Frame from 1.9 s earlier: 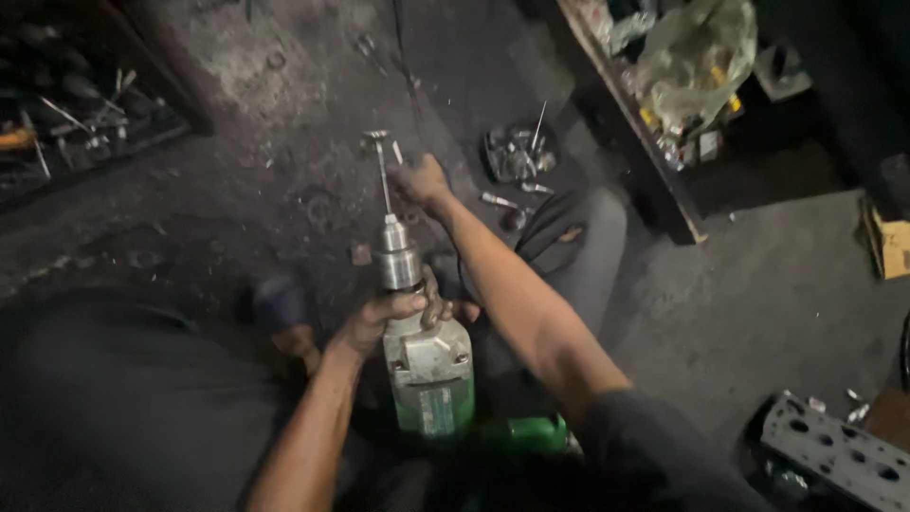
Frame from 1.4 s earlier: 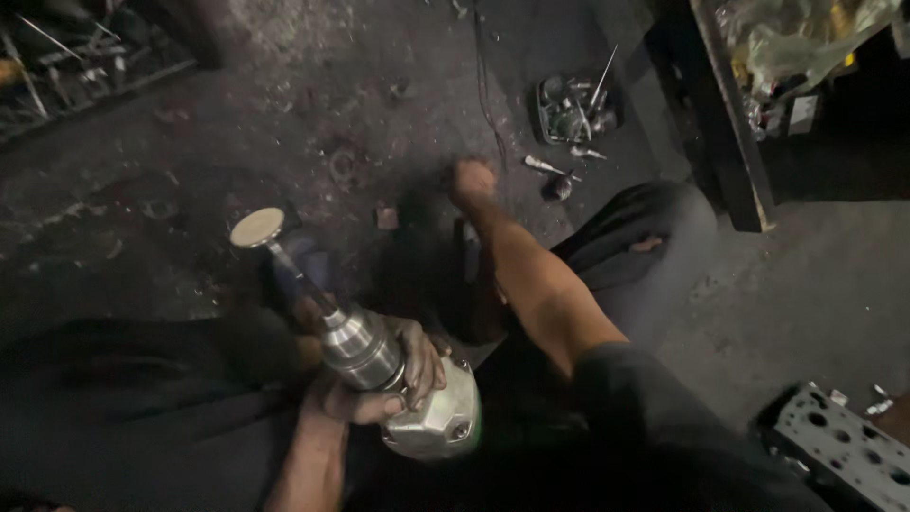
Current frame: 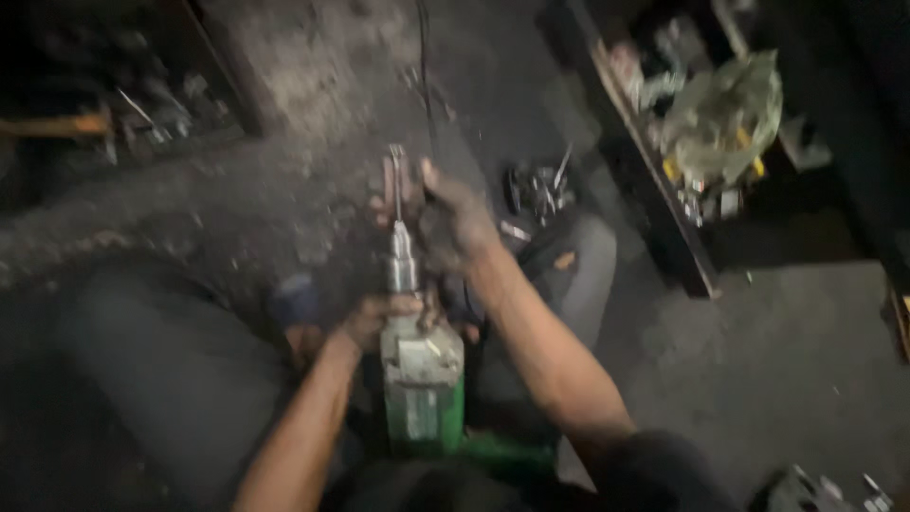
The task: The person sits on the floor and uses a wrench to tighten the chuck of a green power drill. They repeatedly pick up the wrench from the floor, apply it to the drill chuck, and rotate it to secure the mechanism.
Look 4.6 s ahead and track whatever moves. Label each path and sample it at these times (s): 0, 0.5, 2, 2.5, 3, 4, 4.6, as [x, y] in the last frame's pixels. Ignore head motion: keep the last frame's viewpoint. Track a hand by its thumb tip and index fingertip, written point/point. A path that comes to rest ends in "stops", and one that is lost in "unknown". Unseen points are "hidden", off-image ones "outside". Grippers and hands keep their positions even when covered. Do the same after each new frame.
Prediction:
small piece of sandpaper: [398, 182] [444, 216] [393, 165] [386, 183] [396, 196] [398, 199] [393, 215]
left hand: [412, 303]/[433, 302] [385, 353]/[388, 337] [401, 318]/[412, 314] [398, 312]/[414, 304] [414, 317]/[427, 313] [419, 321]/[432, 330] [413, 322]/[429, 324]
right hand: [427, 168]/[397, 182] [444, 214]/[446, 214] [395, 169]/[391, 154] [402, 191]/[394, 158] [421, 182]/[389, 181] [400, 182]/[394, 211] [392, 204]/[385, 224]

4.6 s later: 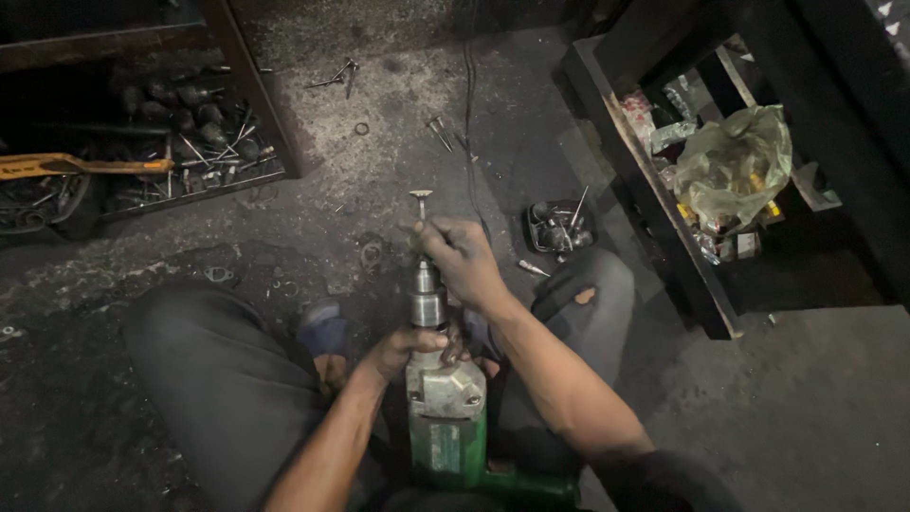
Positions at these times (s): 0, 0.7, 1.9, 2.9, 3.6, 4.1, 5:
small piece of sandpaper: [419, 239] [425, 226] [417, 224] [408, 192] [405, 167] [432, 218] [429, 211]
left hand: [436, 342]/[451, 345] [444, 343]/[457, 345] [442, 341]/[457, 344] [428, 318]/[440, 318] [461, 348]/[476, 349] [453, 342]/[469, 339] [440, 332]/[461, 337]
right hand: [419, 229]/[411, 248] [427, 212]/[408, 225] [422, 203]/[407, 223] [419, 186]/[402, 194] [415, 162]/[398, 180] [441, 212]/[412, 220] [443, 204]/[416, 203]

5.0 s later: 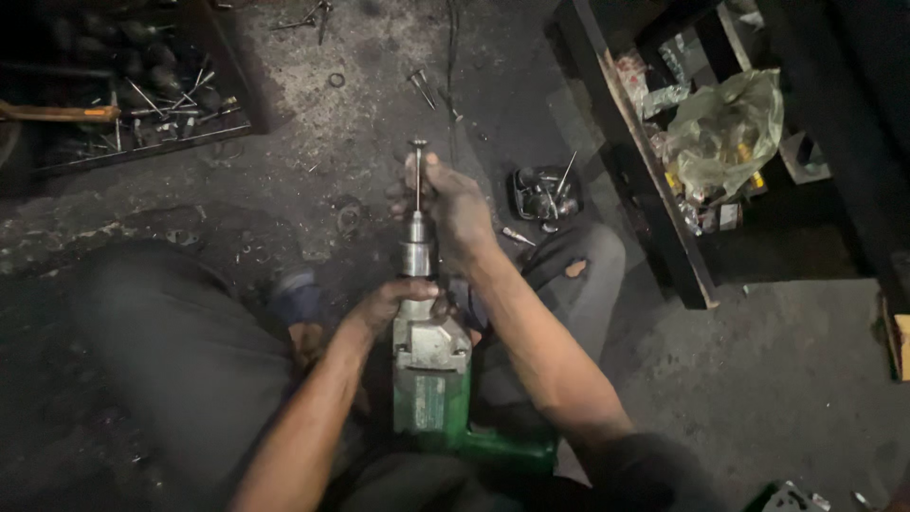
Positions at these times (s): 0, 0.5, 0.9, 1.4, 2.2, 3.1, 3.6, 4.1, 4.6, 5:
small piece of sandpaper: [418, 168] [420, 165] [417, 166] [406, 158] [408, 176] [420, 151] [418, 151] [424, 151] [421, 144] [424, 138]
right hand: [434, 161]/[404, 159] [432, 163]/[406, 164] [430, 158]/[399, 157] [411, 152]/[401, 164] [406, 166]/[398, 185] [424, 158]/[412, 134] [421, 157]/[403, 137] [439, 153]/[415, 135] [434, 150]/[416, 140] [427, 149]/[416, 127]

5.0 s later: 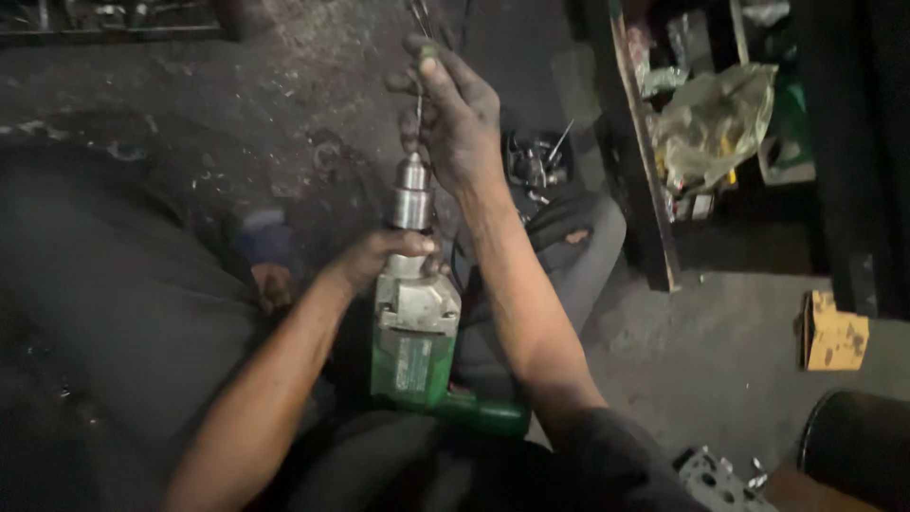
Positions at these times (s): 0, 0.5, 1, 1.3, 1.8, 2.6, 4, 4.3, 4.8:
green power drill with valve in chuck: [417, 310] [414, 300] [409, 325] [415, 344] [423, 375] stops
flat metal scraper tool: hidden hidden hidden [372, 44] [425, 277] [454, 280] [457, 290] [455, 296] [466, 299]
left hand: [424, 245]/[434, 249] [409, 269]/[426, 256] [415, 319]/[429, 295] [419, 350]/[435, 317] [424, 391]/[447, 359] [424, 397]/[453, 359] [427, 394]/[445, 368] stops
right hand: [432, 68]/[416, 41] [389, 175]/[401, 166] [382, 125]/[382, 112] [407, 37]/[383, 15] [357, 345]/[395, 248] [392, 261]/[432, 273] [405, 239]/[431, 234] [409, 240]/[435, 227] [415, 223]/[442, 198]

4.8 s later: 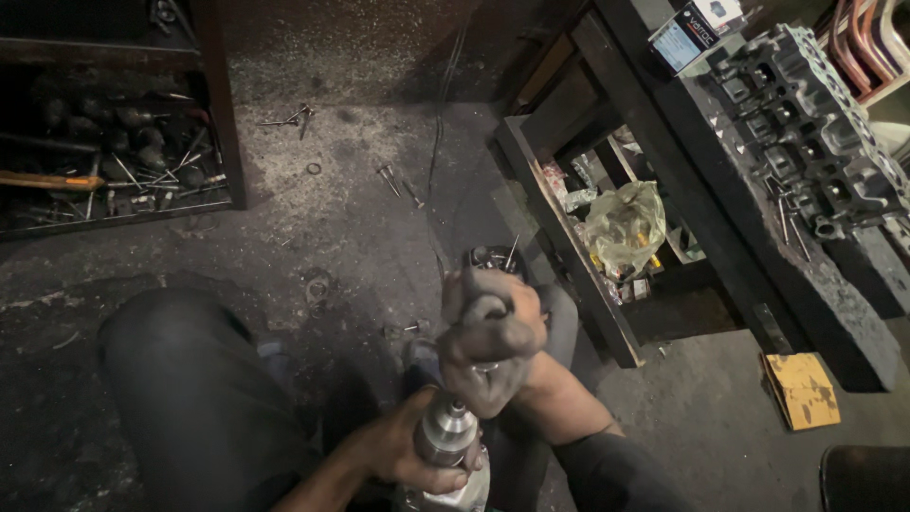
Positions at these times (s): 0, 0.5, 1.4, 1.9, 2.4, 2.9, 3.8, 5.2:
flat metal scraper tool: [481, 361] [480, 354] [477, 357] [483, 346] [480, 330] [474, 353] [477, 366] [471, 364]
left hand: [458, 484]/[469, 460] [455, 481]/[467, 455] [457, 481]/[469, 455] [455, 478]/[470, 449] [459, 487]/[468, 457] [454, 485]/[469, 446] [455, 489]/[474, 437] [453, 486]/[472, 437]
right hand: [437, 318]/[457, 295] [439, 313]/[457, 286] [453, 301]/[471, 265] [481, 301]/[501, 257] [498, 320]/[472, 307] [426, 365]/[433, 323] [435, 353]/[459, 321] [428, 341]/[468, 329]

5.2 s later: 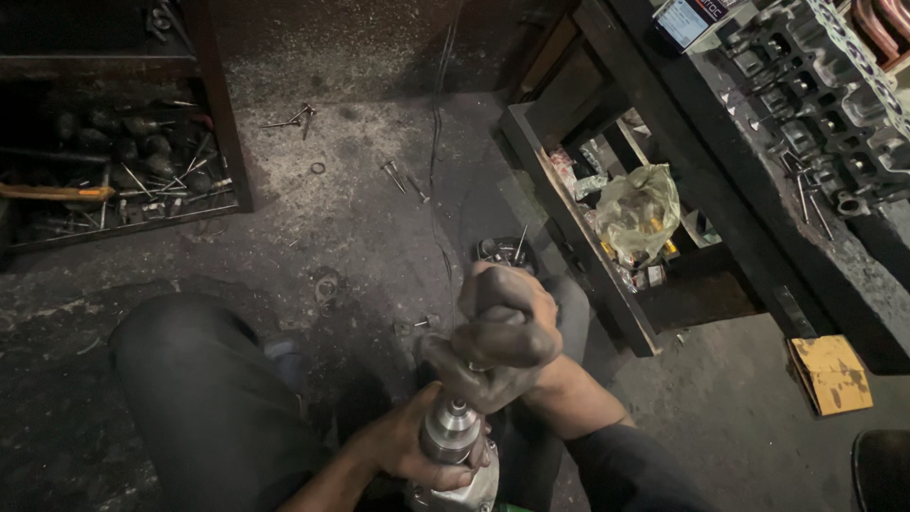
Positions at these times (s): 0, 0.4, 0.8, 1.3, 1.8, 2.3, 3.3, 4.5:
green power drill with valve in chuck: [455, 471] [457, 470] [457, 470] [455, 459] [416, 452] [408, 433] [422, 451] [441, 473]
small piece of sandpaper: hidden hidden hidden hidden hidden [403, 331] [389, 271] [429, 358]
flat metal scraper tool: [475, 361] [475, 363] [476, 361] [476, 336] [402, 298] hidden hidden hidden
left hand: [464, 482]/[482, 432] [465, 481]/[483, 432] [465, 483]/[483, 438] [466, 474]/[471, 446] [404, 463]/[415, 441] [394, 456]/[407, 437] [416, 425]/[431, 409] [454, 489]/[462, 456]
right hand: [431, 339]/[469, 327] [431, 337]/[474, 327] [428, 336]/[473, 330] [498, 358]/[511, 313] [393, 305]/[395, 306] [407, 346]/[407, 345] [415, 310]/[390, 265] [402, 357]/[445, 338]

